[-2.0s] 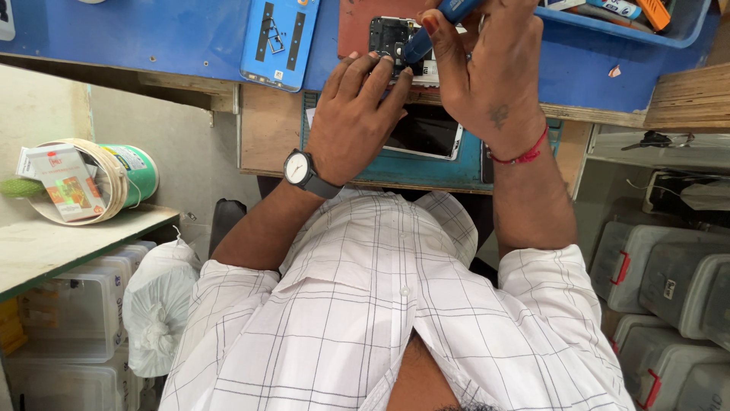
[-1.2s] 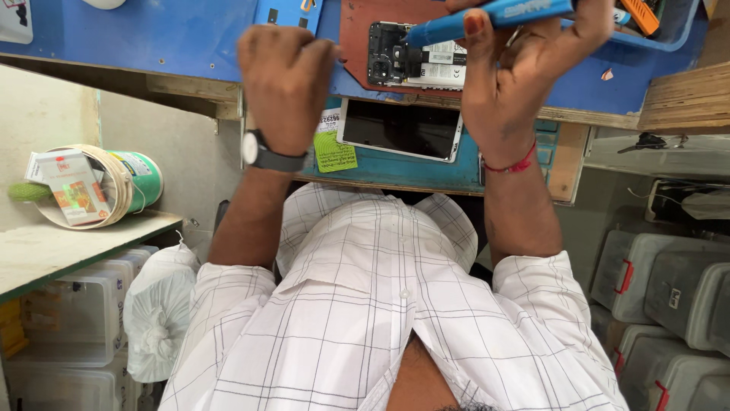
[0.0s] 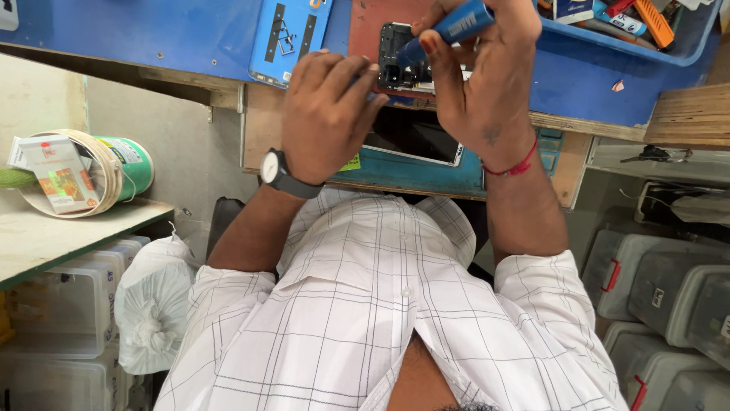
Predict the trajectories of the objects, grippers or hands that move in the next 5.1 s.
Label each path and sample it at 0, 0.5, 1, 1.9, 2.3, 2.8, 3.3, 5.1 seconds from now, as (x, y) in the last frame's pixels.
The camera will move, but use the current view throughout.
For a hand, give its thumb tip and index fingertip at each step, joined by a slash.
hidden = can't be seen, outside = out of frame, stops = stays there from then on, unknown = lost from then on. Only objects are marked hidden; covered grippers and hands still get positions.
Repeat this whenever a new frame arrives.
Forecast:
blue electric screwdriver: (445, 31) (421, 29) (438, 26) (451, 23) (415, 15) (416, 21) (427, 30) hidden
left hand: (382, 97)/(372, 67) (390, 98)/(385, 69) (389, 91)/(380, 61) (285, 41)/(281, 38) (285, 43)/(281, 37) (365, 79)/(361, 62) (363, 73)/(354, 57) unknown
right hand: (425, 34)/outside (411, 23)/(444, 6) (430, 21)/(454, 5) (433, 27)/outside (410, 21)/outside (407, 21)/(434, 4) (427, 25)/outside unknown

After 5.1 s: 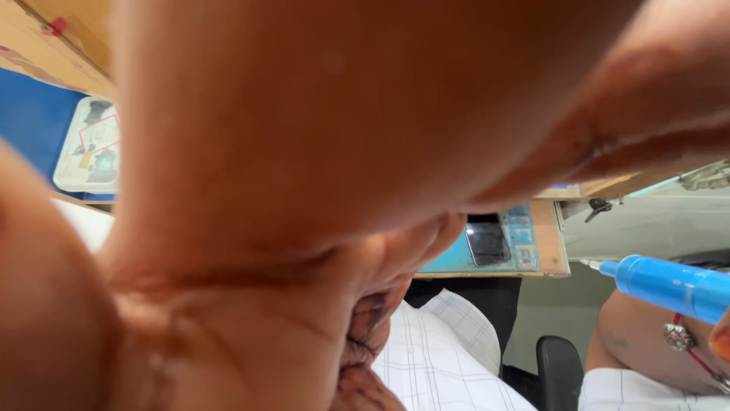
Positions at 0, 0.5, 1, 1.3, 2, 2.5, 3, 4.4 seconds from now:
blue electric screwdriver: hidden hidden (638, 181) (513, 167) (472, 139) (456, 155) (444, 143) (405, 124)
left hand: (267, 371)/(137, 103) (406, 247)/(371, 21) (415, 139)/outside (366, 188)/(333, 56) (377, 203)/(372, 180) (384, 204)/(375, 171) stops

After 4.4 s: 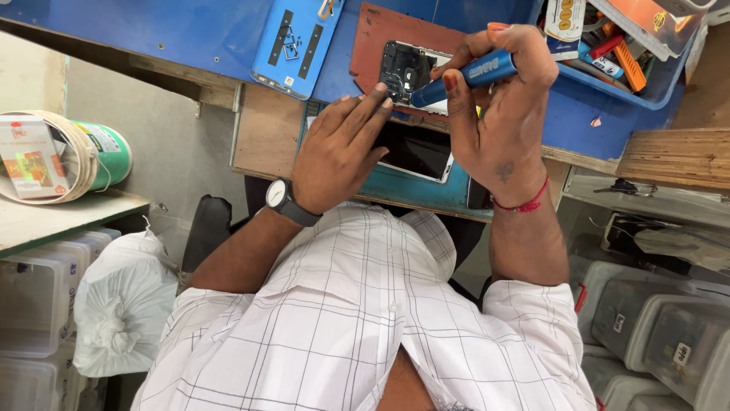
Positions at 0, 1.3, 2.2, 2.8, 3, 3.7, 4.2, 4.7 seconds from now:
blue electric screwdriver: (462, 78) (468, 82) (437, 78) (457, 75) (446, 78) (415, 84) (418, 80) (437, 68)
blue phone back cover: (298, 38) (298, 38) (298, 38) (298, 38) (298, 42) (268, 63) stops
left hand: (382, 151)/(387, 101) (342, 85)/(331, 56) (382, 115)/(386, 85) (326, 74)/(325, 68) (296, 57)/(291, 50) (375, 108)/(366, 79) (363, 112)/(357, 97) (371, 115)/(358, 93)
right hand: (449, 72)/(498, 46) (457, 70)/(518, 41) (426, 69)/(470, 38) (445, 66)/(515, 35) (433, 69)/(493, 34) (404, 71)/(439, 39) (404, 67)/(440, 36) (426, 63)/(481, 18)

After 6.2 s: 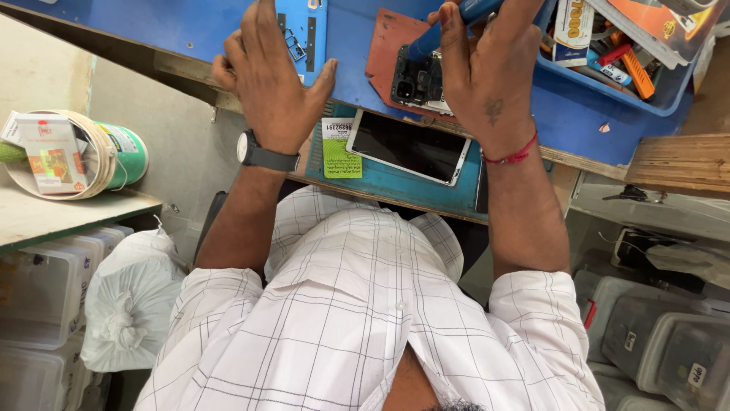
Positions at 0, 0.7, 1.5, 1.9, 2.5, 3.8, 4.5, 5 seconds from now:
blue electric screwdriver: (451, 23) (442, 32) (483, 15) (557, 70) (505, 37) (479, 15) (482, 21) (467, 23)
opened phone with exposed battery: (437, 85) (437, 85) (437, 85) (447, 80) (455, 87) stops
blue phone back cover: (300, 27) (346, 26) (342, 22) (335, 22) stops
left hand: (330, 70)/outside (363, 72)/(324, 3) (339, 44)/(332, 33) (403, 98)/(405, 48) (418, 135)/(440, 83) stops
right hand: (450, 6)/outside (450, 7)/outside (484, 4)/outside (547, 53)/(663, 24) (499, 28)/(569, 26) (473, 1)/outside (471, 8)/outside outside

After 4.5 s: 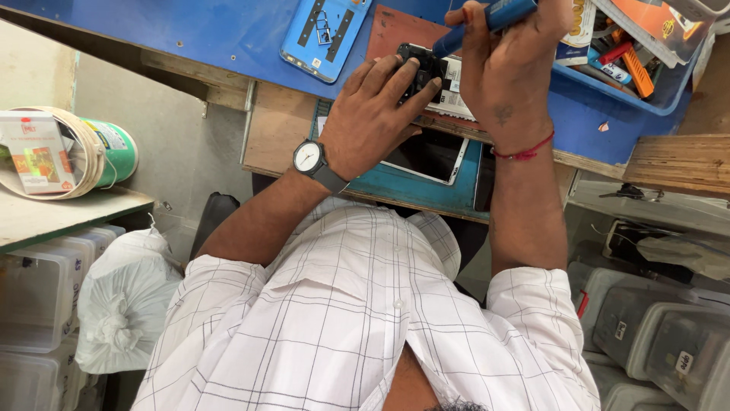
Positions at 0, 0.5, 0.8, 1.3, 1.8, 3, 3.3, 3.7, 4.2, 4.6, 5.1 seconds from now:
blue electric screwdriver: (481, 22) (466, 23) (467, 23) (509, 52) (500, 88) (469, 68) (520, 84) (577, 121) (588, 132) (435, 59) outside
opened phone with exposed battery: (452, 87) (454, 87) (456, 86) (455, 90) (457, 90) (448, 90) (465, 94) (492, 103) stops
black inner motherboard cover: (420, 70) (422, 70) (423, 70) (418, 80) (424, 79) (422, 74) (423, 77) (418, 69) (345, 49) (344, 48) outside
left hand: (416, 126)/(437, 80) (414, 131)/(438, 81) (415, 133)/(439, 81) (401, 65)/(385, 65) (413, 108)/(421, 46) (421, 103)/(418, 70) (413, 109)/(412, 77) (404, 98)/(399, 69) (338, 86)/(327, 56) (344, 93)/(330, 59) (346, 24)/outside
right hand: (470, 8)/outside outside outside (514, 42)/(624, 20) (470, 69)/(489, 39) (445, 74)/(458, 73) (492, 93)/(510, 56) (540, 101)/(583, 86) (589, 138)/(691, 127) (398, 46)/(402, 16) outside

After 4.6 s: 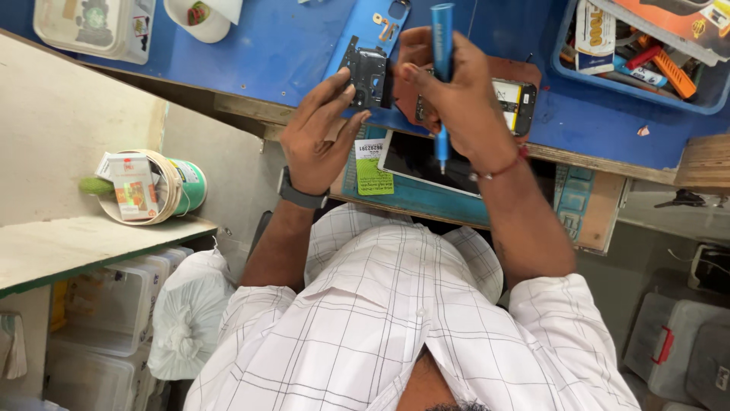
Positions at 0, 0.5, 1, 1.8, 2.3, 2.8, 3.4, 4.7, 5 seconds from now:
blue electric screwdriver: (443, 78) (431, 21) (406, 46) (572, 147) (527, 206) (558, 272) outside outside outside
opened phone with exposed battery: (497, 105) (497, 105) (497, 105) (548, 92) (496, 117) (546, 231) outside outside outside
black inner motherboard cover: (365, 78) (400, 9) (401, 6) (565, 125) (555, 127) (561, 128) hidden hidden hidden
left hand: (366, 115)/(351, 87) (361, 56)/(352, 9) (311, 24)/(360, 4) (467, 135)/(483, 46) (409, 110)/(444, 37) (465, 176)/(525, 129) outside/(600, 396) outside/(595, 409) outside
right hand: (408, 70)/(411, 46) (400, 26)/(407, 14) (417, 40)/(408, 21) (578, 150)/(584, 123) (516, 200)/(542, 179) (551, 276)/(568, 249) (604, 410)/(605, 387) outside outside

